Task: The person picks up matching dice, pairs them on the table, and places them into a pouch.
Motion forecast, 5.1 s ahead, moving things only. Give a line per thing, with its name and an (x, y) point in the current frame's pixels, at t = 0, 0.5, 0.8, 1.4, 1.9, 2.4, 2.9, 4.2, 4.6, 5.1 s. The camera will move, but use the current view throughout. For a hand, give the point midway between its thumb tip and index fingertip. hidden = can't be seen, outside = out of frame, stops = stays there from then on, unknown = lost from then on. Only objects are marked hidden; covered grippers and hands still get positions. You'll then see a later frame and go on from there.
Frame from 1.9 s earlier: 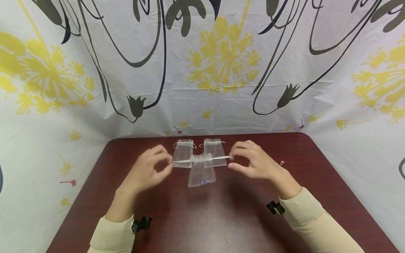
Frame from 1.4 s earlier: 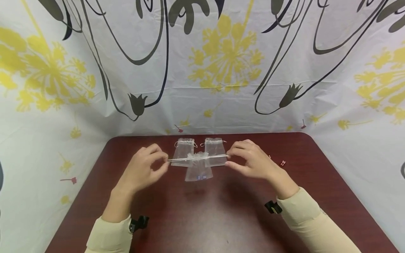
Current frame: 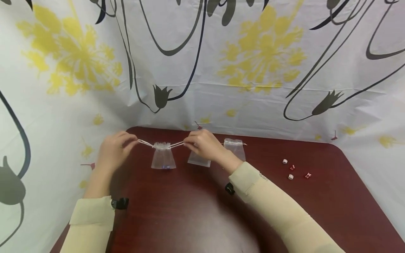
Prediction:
sheer drawstring pouch with blue dice: (163, 157) (166, 148) (170, 150) stops
left hand: (140, 141) (148, 128) (148, 124) (181, 142) (198, 158) (204, 164) (206, 169) (204, 169) unknown
right hand: (187, 144) (189, 133) (190, 126) (210, 133) (231, 144) (253, 149) (269, 156) (312, 168) (315, 173) (311, 176)

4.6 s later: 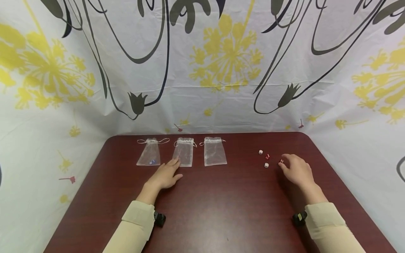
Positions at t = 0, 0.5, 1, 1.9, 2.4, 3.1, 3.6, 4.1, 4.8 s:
red die with white pips: (281, 162) (281, 162) (282, 162) (277, 162) (268, 164) (237, 171) (216, 177) (202, 184) (202, 190)
right hand: (285, 159) (282, 163) (284, 162) (278, 161) (270, 164) (238, 172) (217, 179) (203, 186) (203, 190)

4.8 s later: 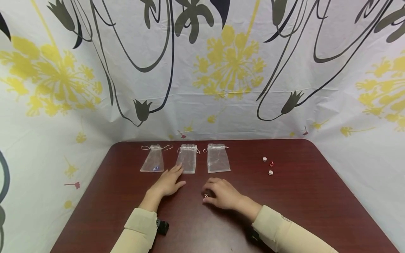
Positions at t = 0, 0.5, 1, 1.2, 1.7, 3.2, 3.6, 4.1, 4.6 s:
right hand: (206, 197) (214, 171) (223, 161) (233, 156) (254, 152) (276, 164) (276, 164) (277, 160) (274, 158)

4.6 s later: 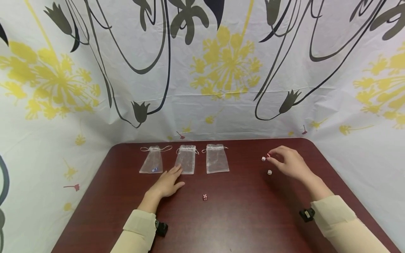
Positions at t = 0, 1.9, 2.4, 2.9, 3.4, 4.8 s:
red die with white pips: (268, 156) (218, 190) (217, 196) stops
right hand: (272, 158) (222, 192) (221, 198) (221, 191) (221, 167) (226, 162)

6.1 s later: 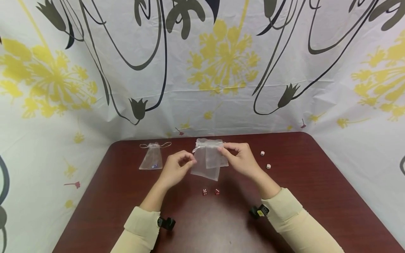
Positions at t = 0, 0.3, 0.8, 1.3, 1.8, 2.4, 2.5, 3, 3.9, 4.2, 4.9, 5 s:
sheer white drawstring pouch: (206, 160) (207, 161) (206, 165) (204, 169) (205, 168) (197, 165) (196, 164) (191, 162) (190, 164) stops
red die with white pips: (204, 192) (204, 192) (204, 192) (204, 192) (204, 192) (204, 192) (204, 192) (204, 192) (204, 191) (204, 191) (210, 173) (211, 169)
left hand: (199, 162) (199, 159) (200, 154) (201, 159) (201, 160) (191, 158) (189, 158) (184, 157) stops
right hand: (221, 150) (221, 152) (219, 155) (216, 159) (214, 160) (215, 162) (215, 163) (210, 175) (206, 192) (207, 193) (213, 175) (214, 171)

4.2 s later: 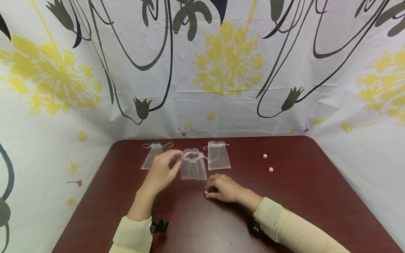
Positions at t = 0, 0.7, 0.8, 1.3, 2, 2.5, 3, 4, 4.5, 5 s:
sheer white drawstring pouch: (194, 165) (194, 167) (194, 167) (194, 168) (200, 171) (198, 173) (196, 172) stops
red die with white pips: (206, 193) (213, 174) (214, 170) (218, 158) (206, 153) (197, 186) stops
left hand: (186, 159) (187, 160) (188, 160) (188, 161) (196, 163) (196, 164) (192, 164) stops
right hand: (209, 194) (216, 176) (217, 173) (222, 160) (210, 157) (205, 154) (213, 153) (222, 165) (219, 181) (219, 194)

